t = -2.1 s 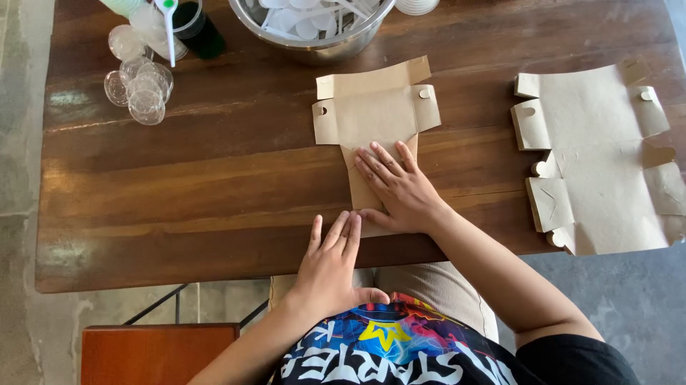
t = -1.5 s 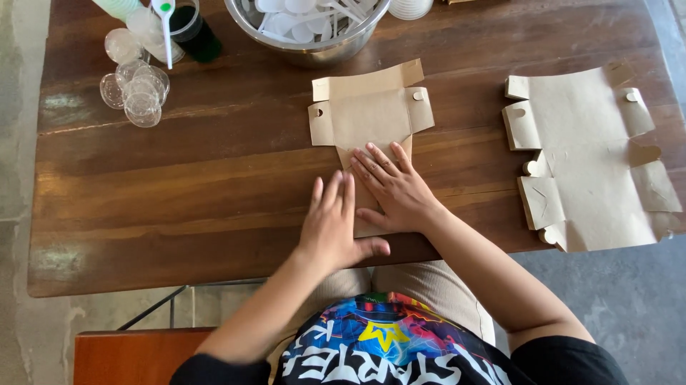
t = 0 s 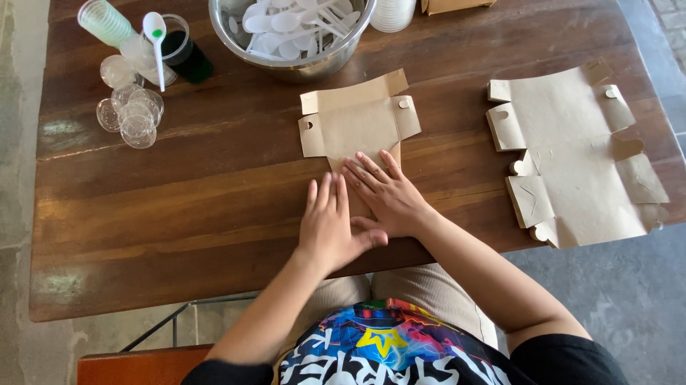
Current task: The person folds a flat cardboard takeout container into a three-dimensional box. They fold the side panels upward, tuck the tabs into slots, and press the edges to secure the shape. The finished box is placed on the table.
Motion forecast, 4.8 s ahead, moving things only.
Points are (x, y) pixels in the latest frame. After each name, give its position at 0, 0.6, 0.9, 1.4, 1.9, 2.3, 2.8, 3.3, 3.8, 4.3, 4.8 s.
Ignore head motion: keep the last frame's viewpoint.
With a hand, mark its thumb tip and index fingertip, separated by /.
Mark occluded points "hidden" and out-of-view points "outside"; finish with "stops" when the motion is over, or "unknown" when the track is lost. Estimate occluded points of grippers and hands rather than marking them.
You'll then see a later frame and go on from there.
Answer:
left hand: (391, 246)/(342, 181) (385, 224)/(337, 163) (397, 268)/(349, 193) (386, 206)/(338, 149) (392, 285)/(349, 209) (388, 246)/(344, 174) (387, 244)/(343, 175) (385, 303)/(349, 223) (374, 207)/(332, 151) (377, 324)/(350, 243) (381, 309)/(348, 238)

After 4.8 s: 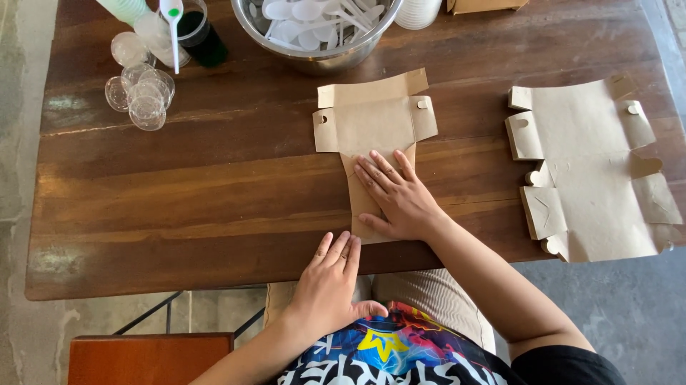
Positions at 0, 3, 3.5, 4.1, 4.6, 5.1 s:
left hand: (388, 312)/(358, 238) (459, 333)/(471, 341) (366, 258)/(363, 228) (375, 247)/(356, 199) (376, 223)/(355, 186) (377, 252)/(358, 208)

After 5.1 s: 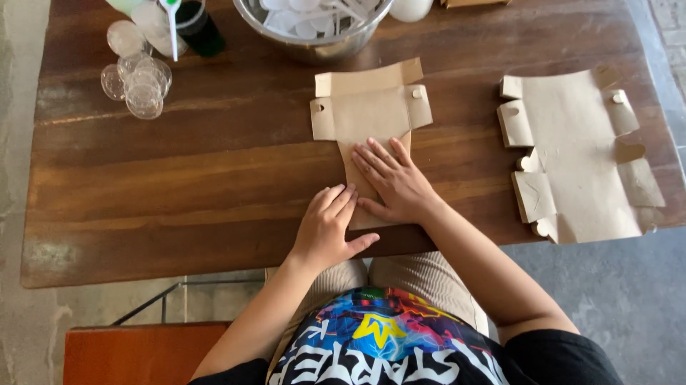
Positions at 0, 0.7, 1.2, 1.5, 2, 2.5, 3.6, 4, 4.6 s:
brown cardboard takeout box: (374, 141) (381, 135) (411, 124) (411, 121) (419, 120) (413, 115) (419, 113) stops
left hand: (375, 236)/(356, 194) (344, 214)/(356, 183) (320, 127)/(317, 105) (339, 150)/(328, 138) (353, 119)/(347, 121) (347, 124)/(339, 125) (351, 127)/(347, 125) (352, 127)/(349, 119) (356, 139)/(349, 138)
right hand: (358, 204)/(352, 153) (416, 171)/(387, 132) (390, 162)/(384, 140) (374, 139)/(373, 133) (374, 121)/(370, 125) (372, 119)/(367, 125) (372, 116)/(364, 117) (369, 120)/(358, 120) (364, 138)/(363, 136)

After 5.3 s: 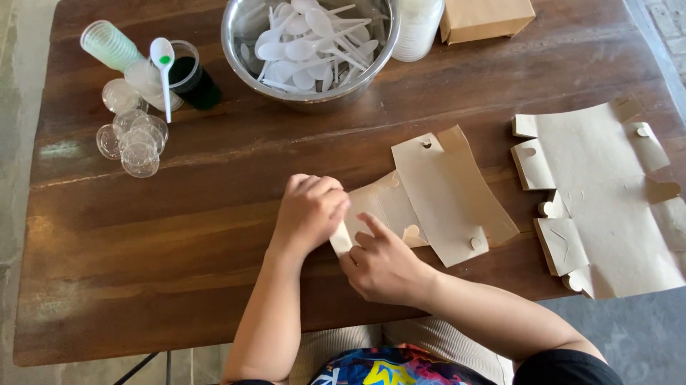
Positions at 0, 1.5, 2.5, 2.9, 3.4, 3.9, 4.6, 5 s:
brown cardboard takeout box: (408, 206) (310, 191) (336, 179) (339, 179) (339, 181) stops
left hand: (345, 207)/(345, 200) (355, 185)/(352, 182) (391, 168)/(392, 170) (390, 167)/(392, 172) (393, 167)/(396, 173) (396, 168)/(397, 174) stops
right hand: (347, 264)/(354, 264) (407, 178)/(409, 141) (412, 157)/(409, 159) (417, 157)/(413, 151) (415, 159)/(416, 162) (419, 160)/(410, 157) (420, 164)/(415, 137) (416, 167)/(411, 141)

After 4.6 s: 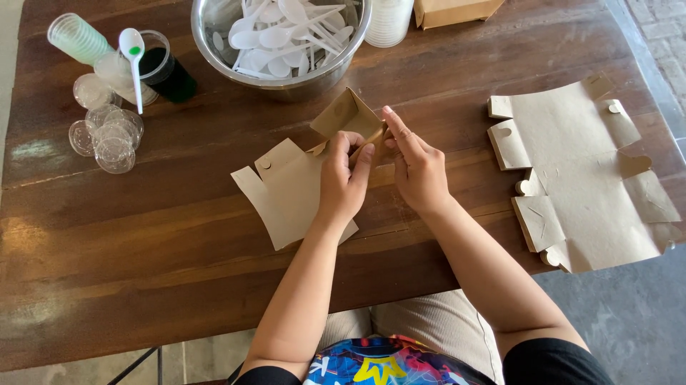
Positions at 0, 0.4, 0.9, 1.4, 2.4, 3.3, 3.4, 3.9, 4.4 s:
brown cardboard takeout box: (318, 165) (319, 165) (353, 162) (338, 178) (378, 151) (422, 120) (423, 117) (417, 117) (429, 116)
left hand: (369, 145)/(366, 148) (371, 151)/(367, 151) (397, 208)/(385, 202) (314, 228)/(325, 226) (326, 243)/(308, 210) (377, 118)/(377, 121) (385, 113)/(384, 118) (394, 116)/(394, 124) (419, 119)/(417, 128)
right hand: (393, 141)/(385, 113) (390, 146)/(382, 119) (413, 136)/(415, 121) (398, 179)/(370, 164) (403, 191)/(408, 190) (419, 131)/(419, 125) (423, 127)/(426, 115) (432, 131)/(415, 134) (438, 119)/(431, 126)

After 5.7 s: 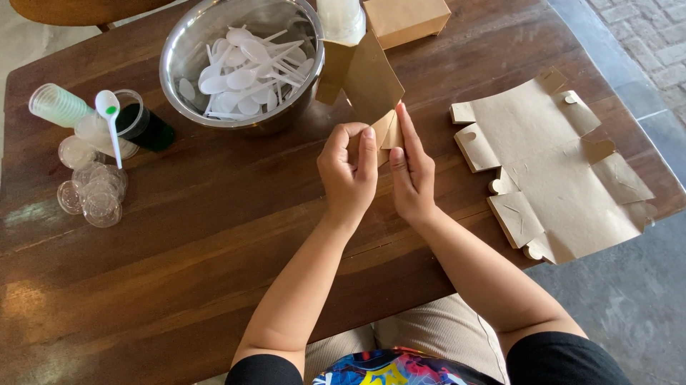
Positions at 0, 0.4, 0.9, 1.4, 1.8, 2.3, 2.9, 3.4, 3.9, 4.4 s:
brown cardboard takeout box: (370, 112) (365, 111) (433, 89) (395, 106) (391, 144) (414, 150) (420, 150) (419, 151) (415, 146) (413, 149)
left hand: (367, 131)/(374, 134) (387, 138)/(387, 144) (373, 156)/(365, 118) (337, 127)/(339, 125) (353, 142)/(365, 137) (378, 150)/(390, 153) (392, 154)/(395, 159) (391, 155)/(389, 151) (392, 157)/(385, 143) (391, 160)/(386, 144)
right hand: (399, 146)/(402, 106) (403, 141)/(397, 120) (445, 116)/(431, 115) (416, 109)/(394, 143) (442, 134)/(419, 129) (423, 150)/(413, 137) (423, 147)/(420, 135) (419, 150)/(420, 141) (412, 155)/(412, 146) (403, 161)/(402, 156)

